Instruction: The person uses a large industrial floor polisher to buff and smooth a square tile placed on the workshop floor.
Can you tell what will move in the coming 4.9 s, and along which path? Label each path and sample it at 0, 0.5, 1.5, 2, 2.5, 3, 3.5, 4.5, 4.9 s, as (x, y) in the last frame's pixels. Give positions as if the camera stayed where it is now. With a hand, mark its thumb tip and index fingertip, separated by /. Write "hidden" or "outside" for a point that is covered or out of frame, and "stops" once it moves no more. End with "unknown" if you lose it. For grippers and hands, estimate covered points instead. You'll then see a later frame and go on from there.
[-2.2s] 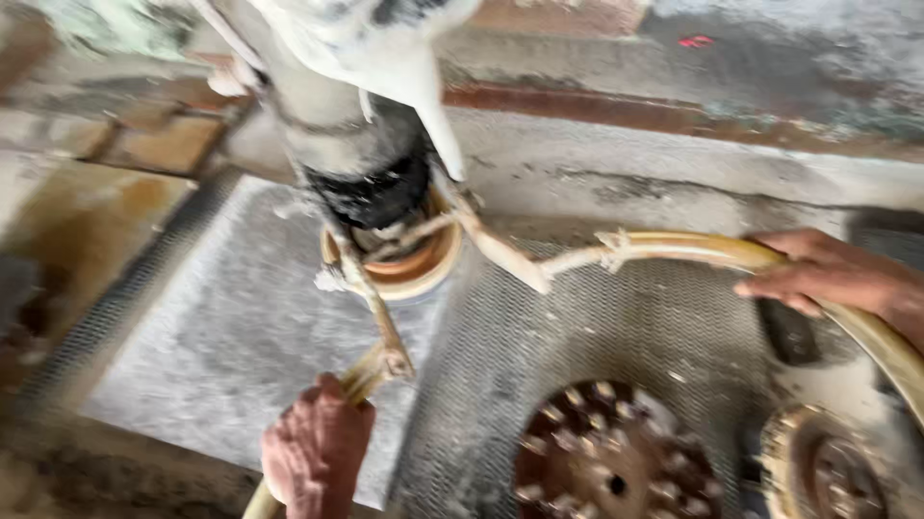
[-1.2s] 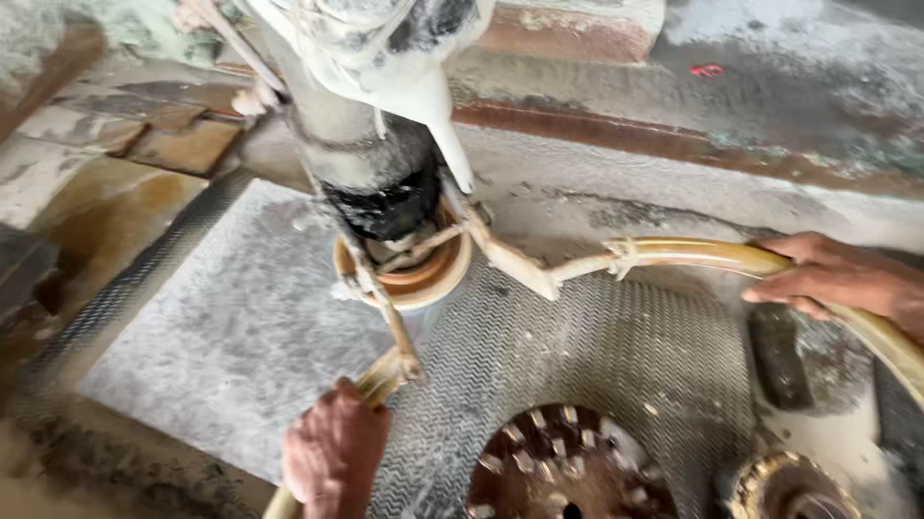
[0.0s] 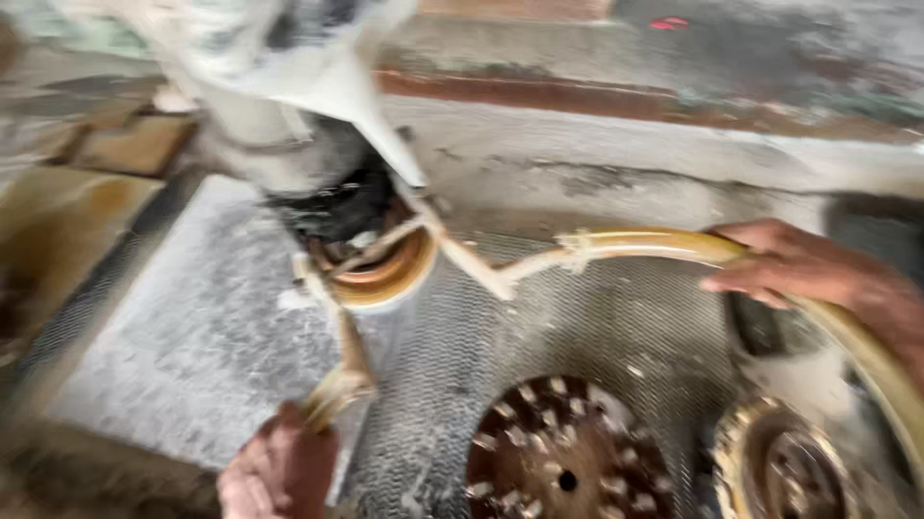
industrial polisher with curved yellow handle: (341, 212) (348, 213) (315, 246) (329, 234) (338, 209) (317, 197) (294, 188) (246, 248) (213, 298)
left hand: (316, 419)/(297, 422) (318, 425)/(306, 434) (282, 486)/(259, 468) (291, 450)/(285, 467) (326, 404)/(311, 414) (293, 379)/(270, 384) (265, 374)/(242, 387) (180, 474)/(161, 482) outside
right hand: (699, 283)/(697, 262) (711, 290)/(703, 270) (698, 350)/(687, 317) (715, 318)/(714, 290) (716, 261)/(700, 234) (668, 272)/(670, 251) (642, 272)/(656, 248) (628, 386)/(647, 353) (604, 472)/(626, 420)

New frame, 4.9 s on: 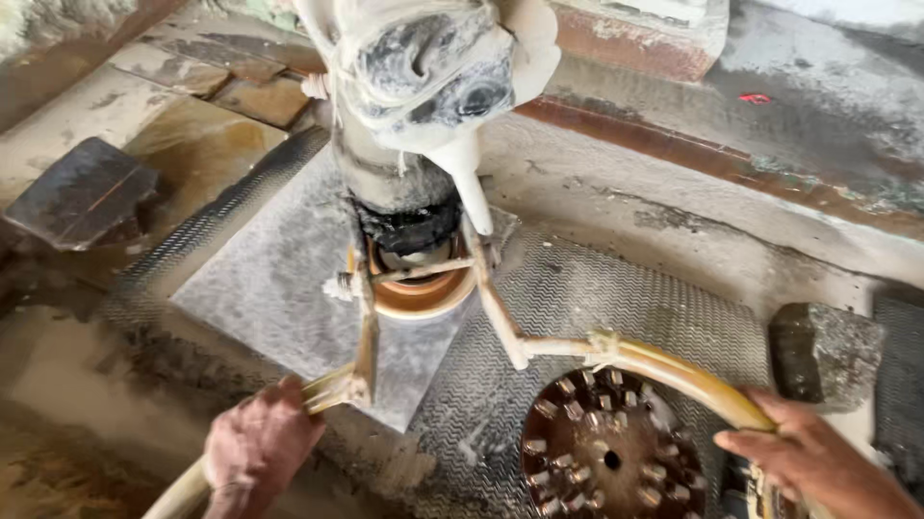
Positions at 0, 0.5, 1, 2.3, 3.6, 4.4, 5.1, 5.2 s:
industrial polisher with curved yellow handle: (410, 231) (398, 228) (402, 214) (453, 171) (462, 152) (348, 99) (359, 89) (359, 90)
left hand: (313, 412)/(290, 404) (284, 409)/(255, 391) (301, 388)/(264, 370) (378, 322)/(362, 323) (404, 287)/(391, 293) (255, 216)/(243, 215) (269, 216)/(260, 211) (270, 221)/(261, 219)
right hand: (714, 436)/(727, 404) (697, 466)/(707, 448) (704, 437)/(706, 406) (738, 315)/(745, 295) (747, 295)/(750, 265) (569, 268)/(594, 269) (577, 265)/(591, 259) (583, 268)/(597, 260)

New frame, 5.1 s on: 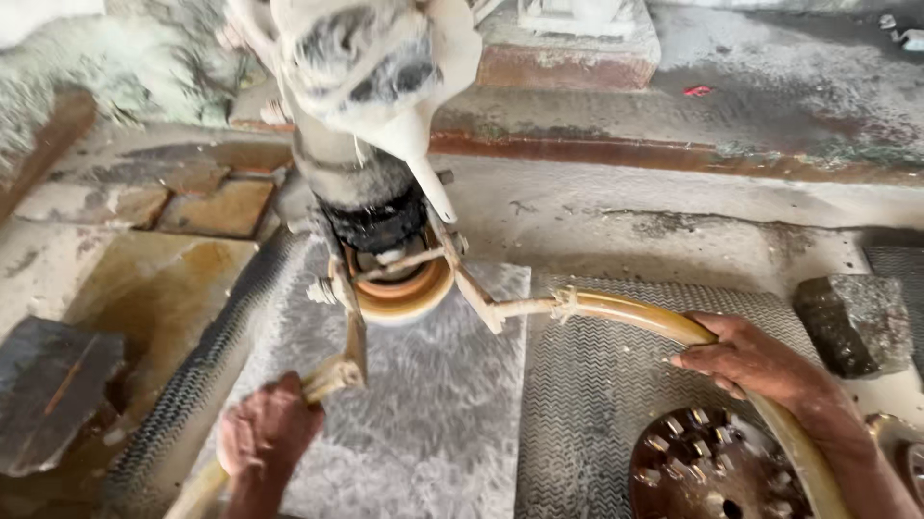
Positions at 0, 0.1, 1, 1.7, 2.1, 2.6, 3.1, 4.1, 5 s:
industrial polisher with curved yellow handle: (380, 228) (380, 229) (369, 283) (350, 231) (332, 216) (268, 229) (251, 250) (307, 349) (280, 373)
left hand: (307, 398)/(294, 395) (311, 405)/(298, 405) (255, 490)/(248, 496) (284, 395)/(283, 394) (256, 376)/(256, 379) (147, 389)/(150, 382) (141, 426)/(134, 422) (316, 480)/(297, 456) (409, 500)/(382, 443)
right hand: (674, 358)/(673, 339) (681, 360)/(679, 339) (712, 477)/(700, 442) (679, 342)/(683, 325) (648, 362)/(662, 348) (555, 413)/(571, 389) (550, 454)/(566, 435) outside outside

